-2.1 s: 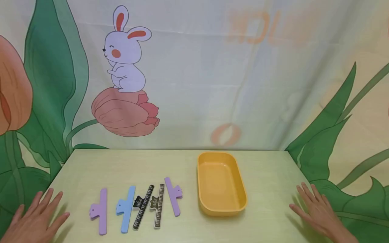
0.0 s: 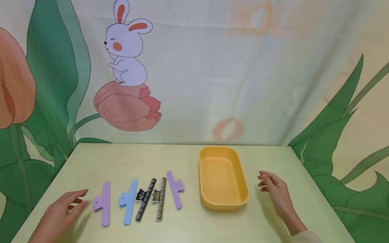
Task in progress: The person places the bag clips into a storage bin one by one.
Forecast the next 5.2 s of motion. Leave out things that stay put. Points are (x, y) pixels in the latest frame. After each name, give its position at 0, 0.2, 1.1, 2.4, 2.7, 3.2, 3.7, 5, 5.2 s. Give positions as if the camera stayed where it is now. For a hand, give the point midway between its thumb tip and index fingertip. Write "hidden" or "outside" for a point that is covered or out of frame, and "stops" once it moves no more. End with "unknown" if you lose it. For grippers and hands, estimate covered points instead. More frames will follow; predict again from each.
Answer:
purple bag clip: (105, 203) (105, 203) (105, 203) (104, 204) (103, 201) (105, 192) (107, 184) (130, 169) (138, 168)
left hand: (96, 187) (99, 188) (106, 193) (108, 190) (107, 187) (110, 179) (113, 172) (134, 157) (140, 156)
right hand: (249, 167) (244, 168) (235, 168) stops

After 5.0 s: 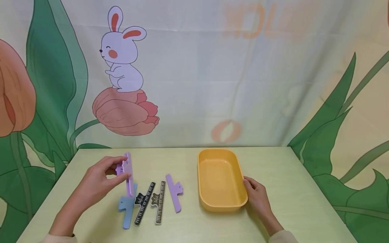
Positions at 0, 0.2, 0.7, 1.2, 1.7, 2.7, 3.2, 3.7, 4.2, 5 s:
purple bag clip: (128, 173) (136, 172) (155, 173) (171, 173) (187, 175) (211, 175) (220, 176) (228, 176) (231, 179) (235, 182)
left hand: (132, 162) (138, 160) (156, 161) (171, 161) (186, 163) (209, 162) (217, 163) (224, 163) (228, 165) (231, 167)

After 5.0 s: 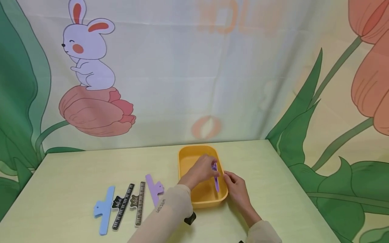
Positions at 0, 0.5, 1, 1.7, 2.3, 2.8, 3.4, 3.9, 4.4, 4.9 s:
purple bag clip: (216, 178) (216, 180) (206, 179) stops
left hand: (212, 163) (212, 164) (208, 161) (206, 157) (203, 150) (194, 144) (180, 143) (168, 144) (157, 145) (145, 147)

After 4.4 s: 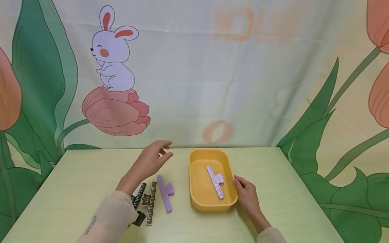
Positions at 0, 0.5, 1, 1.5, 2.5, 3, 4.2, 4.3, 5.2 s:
left hand: (171, 146) (159, 147) (145, 147) (129, 152) (106, 170) (105, 178) (116, 196) stops

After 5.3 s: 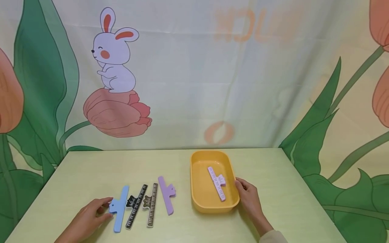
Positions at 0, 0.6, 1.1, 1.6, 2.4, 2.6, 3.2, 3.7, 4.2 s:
light blue bag clip: (120, 208) (120, 209) (121, 207) (116, 207) (110, 200) (107, 196) (98, 191) (98, 187) (102, 184)
left hand: (118, 197) (121, 196) (121, 193) (121, 190) (116, 184) (113, 181) (106, 177) (105, 174) (109, 172)

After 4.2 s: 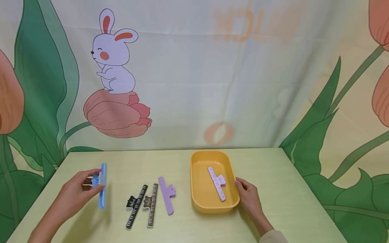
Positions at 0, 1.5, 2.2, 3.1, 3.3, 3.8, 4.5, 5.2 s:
light blue bag clip: (102, 185) (132, 176) (148, 174) (164, 172) (169, 172) (179, 172) (191, 173) (197, 174)
left hand: (109, 172) (136, 164) (149, 162) (165, 160) (169, 161) (178, 161) (189, 161) (196, 162)

